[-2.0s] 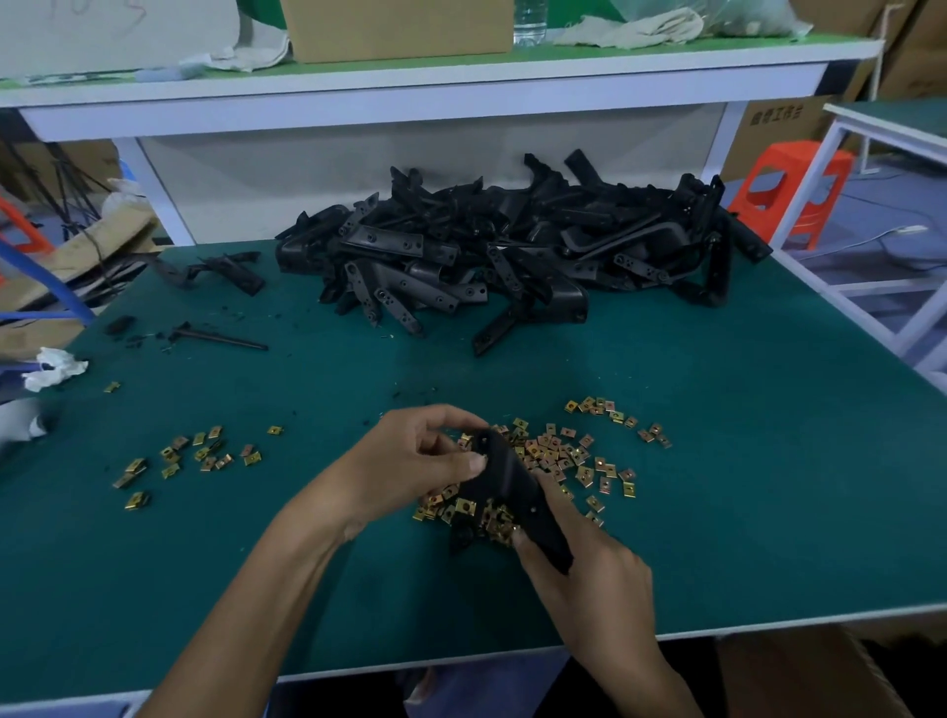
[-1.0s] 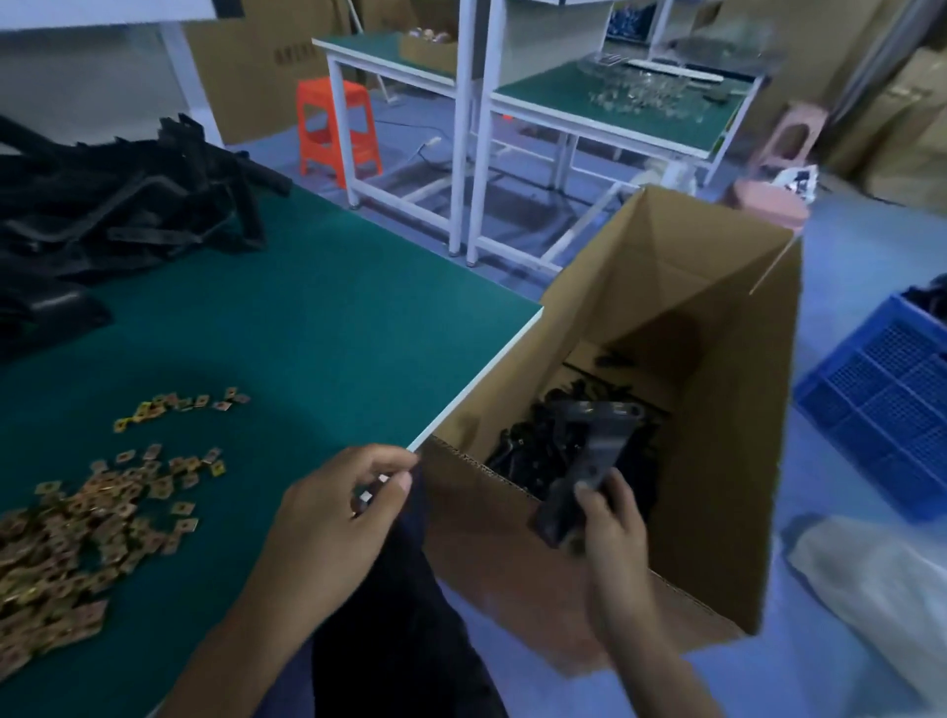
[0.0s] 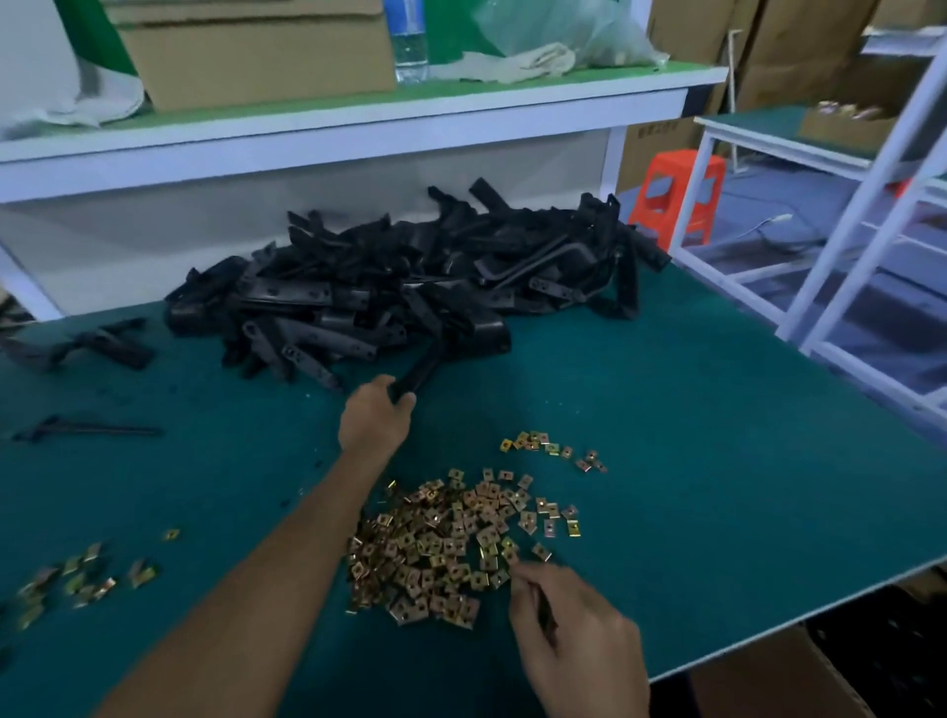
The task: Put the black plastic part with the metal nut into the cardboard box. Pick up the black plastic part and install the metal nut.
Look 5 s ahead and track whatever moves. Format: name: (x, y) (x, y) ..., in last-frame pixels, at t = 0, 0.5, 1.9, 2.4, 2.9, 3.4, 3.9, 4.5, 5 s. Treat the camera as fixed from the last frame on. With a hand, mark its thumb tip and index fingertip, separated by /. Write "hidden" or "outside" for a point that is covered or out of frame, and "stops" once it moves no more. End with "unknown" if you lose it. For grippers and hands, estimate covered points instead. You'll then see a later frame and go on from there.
black plastic bracket: (419, 370) (428, 418) (450, 536) (461, 536) (448, 554) (428, 595) (419, 613) (417, 628) (421, 612)
brass clip nut: hidden hidden hidden hidden hidden (373, 525) (376, 576) (363, 626) (383, 589)
left hand: (408, 389)/(391, 383) (391, 488)/(396, 464) (333, 465)/(353, 477) (395, 514)/(392, 511) (376, 484)/(381, 482) (359, 524)/(377, 519) (367, 579)/(384, 568) (370, 615)/(384, 573) (363, 499)/(374, 504)
right hand: (516, 594)/(509, 582) (514, 567)/(500, 562) (472, 595)/(473, 515) (475, 601)/(472, 525) (464, 601)/(469, 528) (441, 634)/(453, 558) (428, 655)/(452, 577) (426, 669)/(445, 589) (430, 651)/(452, 582)

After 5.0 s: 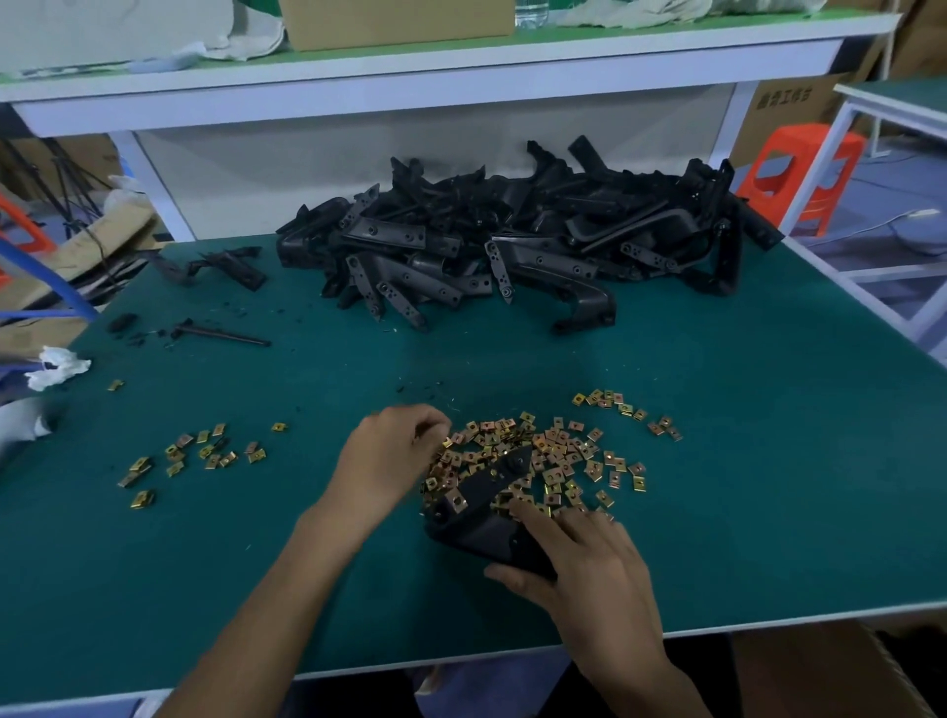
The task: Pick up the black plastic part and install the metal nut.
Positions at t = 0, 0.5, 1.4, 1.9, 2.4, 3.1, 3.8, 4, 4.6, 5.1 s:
black plastic bracket: (488, 526) (485, 522) (487, 521) (479, 516) hidden hidden hidden (473, 540) (462, 556) (478, 534)
brass clip nut: (456, 500) (457, 499) (460, 497) (455, 501) hidden hidden hidden (443, 529) (435, 544) (448, 519)
brass clip nut: hidden hidden (445, 405) (480, 437) hidden hidden hidden hidden hidden hidden
left hand: (444, 422)/(451, 429) (483, 417)/(487, 426) (435, 402)/(450, 391) (466, 442)/(482, 438) unknown
right hand: (495, 558)/(516, 509) (495, 562)/(518, 511) (494, 542)/(511, 511) (483, 532)/(508, 518) unknown

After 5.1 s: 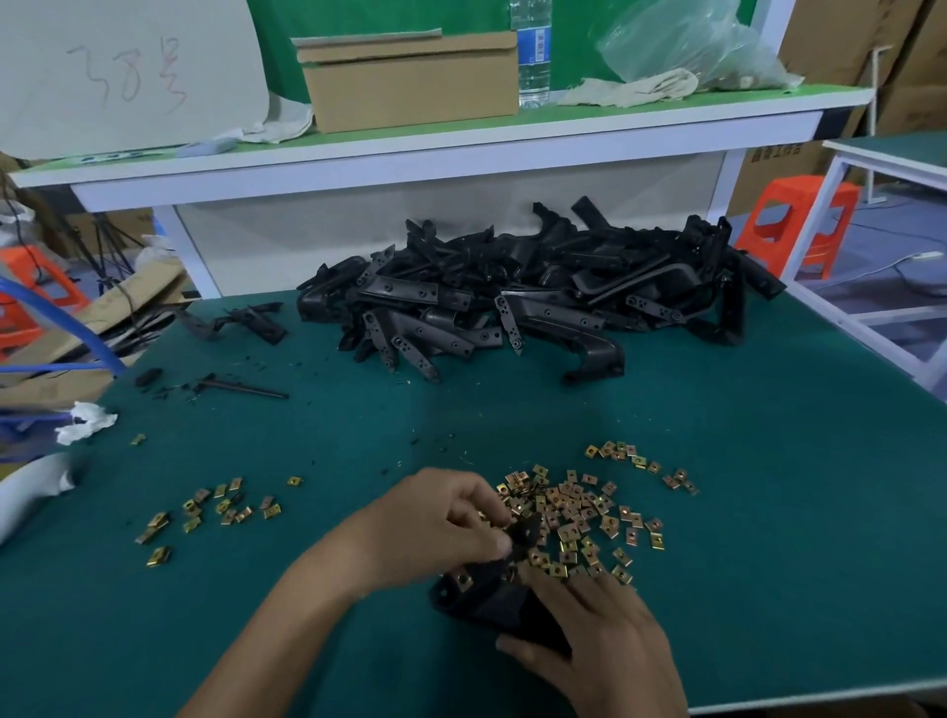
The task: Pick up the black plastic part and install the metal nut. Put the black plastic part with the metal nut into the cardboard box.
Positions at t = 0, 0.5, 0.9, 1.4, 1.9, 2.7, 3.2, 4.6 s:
black plastic bracket: (493, 595) (532, 568) (565, 577) outside hidden hidden hidden hidden
black plastic bracket: (426, 332) (426, 332) (426, 332) (426, 332) (426, 332) (424, 330) (520, 370) (660, 537)
brass clip nut: (462, 579) (610, 618) (752, 655) outside hidden hidden hidden hidden
brass clip nut: hidden (517, 510) (554, 507) outside hidden hidden hidden hidden
left hand: (510, 539)/(508, 521) (528, 535)/(514, 516) (563, 531)/(549, 511) outside/(865, 647) (540, 479)/(544, 459) (437, 342)/(440, 347) (445, 359)/(462, 368) (635, 494)/(632, 466)
right hand: (504, 640)/(524, 576) (520, 614)/(543, 556) (565, 621)/(584, 561) outside (773, 643)/(815, 606) (565, 573)/(558, 577) (570, 575)/(603, 526) (613, 589)/(649, 523)

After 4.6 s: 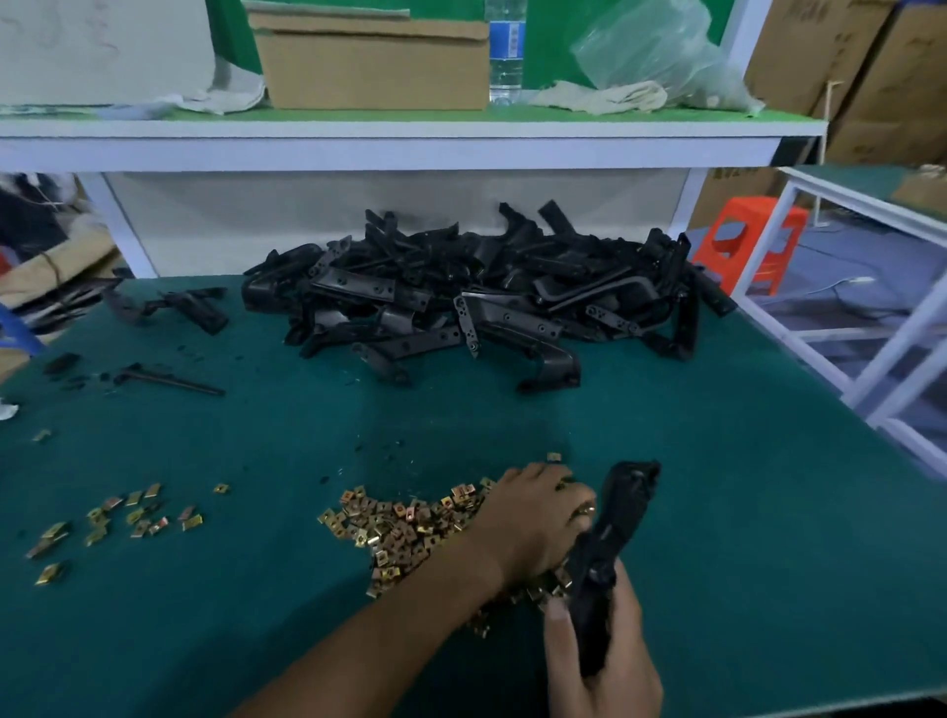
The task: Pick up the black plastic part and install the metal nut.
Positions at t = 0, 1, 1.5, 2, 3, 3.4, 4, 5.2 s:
black plastic bracket: (604, 555) (532, 535) (529, 537) (527, 534) (471, 542) stops
brass clip nut: hidden hidden hidden hidden (344, 569) (363, 575) hidden (390, 577)
left hand: (581, 512)/(580, 482) (413, 479)/(419, 480) (373, 501)/(375, 480) (317, 516)/(337, 507) (335, 587)/(351, 566) (356, 576)/(389, 567) (376, 562)/(348, 632) (339, 540)/(351, 529)
right hand: (549, 621)/(591, 550) (503, 621)/(533, 545) (489, 619)/(511, 554) (487, 617)/(506, 556) (469, 639)/(483, 559) (467, 637)/(478, 556) stops

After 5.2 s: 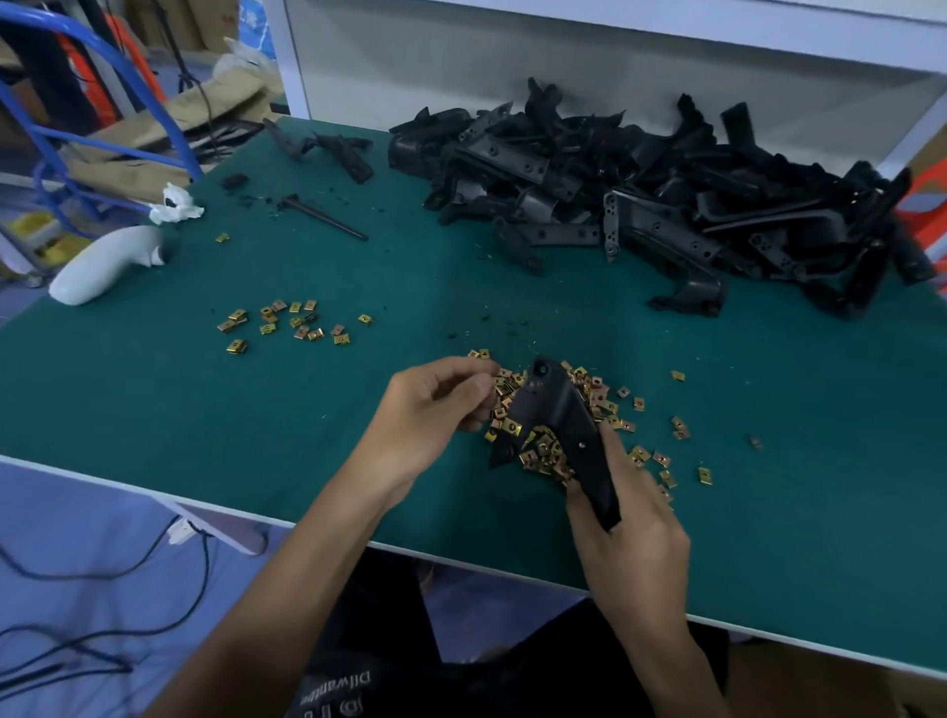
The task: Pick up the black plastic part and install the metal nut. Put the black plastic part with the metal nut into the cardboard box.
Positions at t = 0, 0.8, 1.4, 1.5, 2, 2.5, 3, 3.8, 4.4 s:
black plastic bracket: (570, 429) (555, 435) (619, 431) (654, 450) outside hidden hidden hidden hidden
black plastic bracket: (688, 278) (688, 278) (688, 278) (688, 278) (688, 278) (688, 278) (685, 277) (802, 481) (792, 484)
brass clip nut: (511, 426) (499, 441) (555, 405) (589, 412) outside hidden hidden hidden hidden
brass clip nut: (493, 380) (510, 395) (589, 368) (633, 382) outside hidden hidden hidden hidden
left hand: (482, 378)/(495, 372) (500, 391)/(507, 352) (601, 416)/(597, 400) (637, 430)/(636, 412) outside (709, 441)/(727, 407) (671, 312)/(663, 284) (762, 387)/(742, 445) (745, 413)/(744, 407)
right hand: (570, 493)/(604, 428) (570, 497)/(592, 427) (594, 483)/(645, 425) (613, 504)/(676, 451) outside (823, 608)/(847, 576) (697, 487)/(695, 472) (757, 488)/(836, 480) (740, 486)/(823, 479)

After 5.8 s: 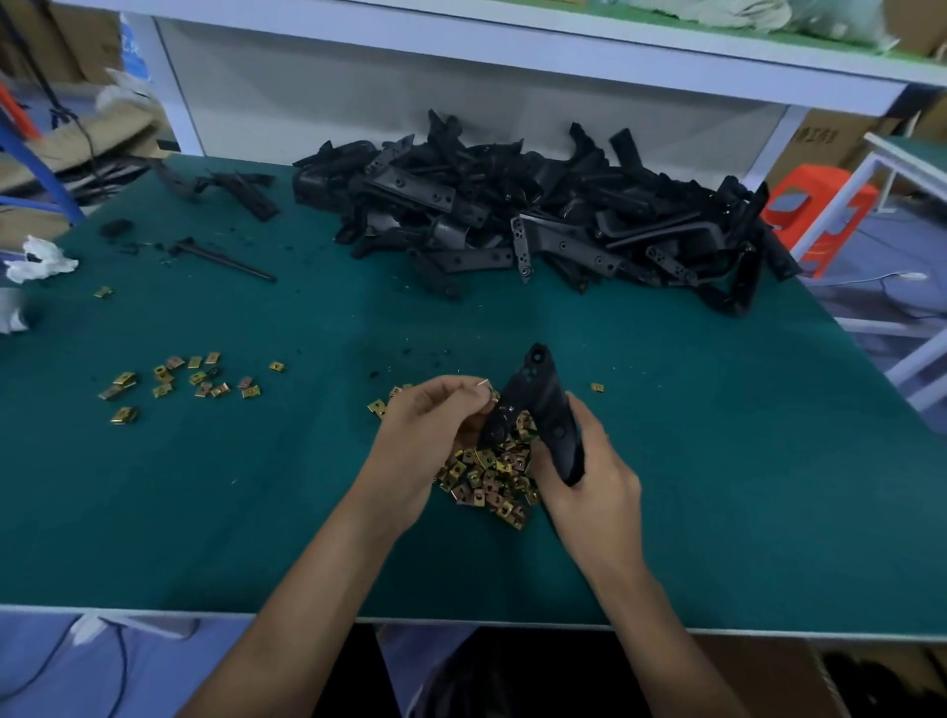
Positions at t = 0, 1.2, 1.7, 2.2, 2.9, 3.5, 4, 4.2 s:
black plastic bracket: (547, 410) (540, 423) (614, 404) (616, 401) (540, 416) (544, 419) (780, 608) outside
brass clip nut: (485, 386) (502, 431) (561, 392) (570, 390) hidden hidden hidden outside
brass clip nut: hidden hidden hidden hidden (493, 369) (519, 383) (738, 538) outside
left hand: (486, 388)/(499, 392) (494, 436)/(486, 443) (564, 363)/(570, 392) (595, 388)/(615, 359) (494, 380)/(494, 371) (518, 390)/(512, 384) (755, 579)/(763, 520) outside/(920, 702)
right hand: (537, 446)/(568, 396) (523, 453)/(554, 392) (582, 435)/(626, 394) (587, 436)/(625, 396) (529, 450)/(555, 398) (532, 453)/(562, 397) (714, 658)/(801, 617) outside

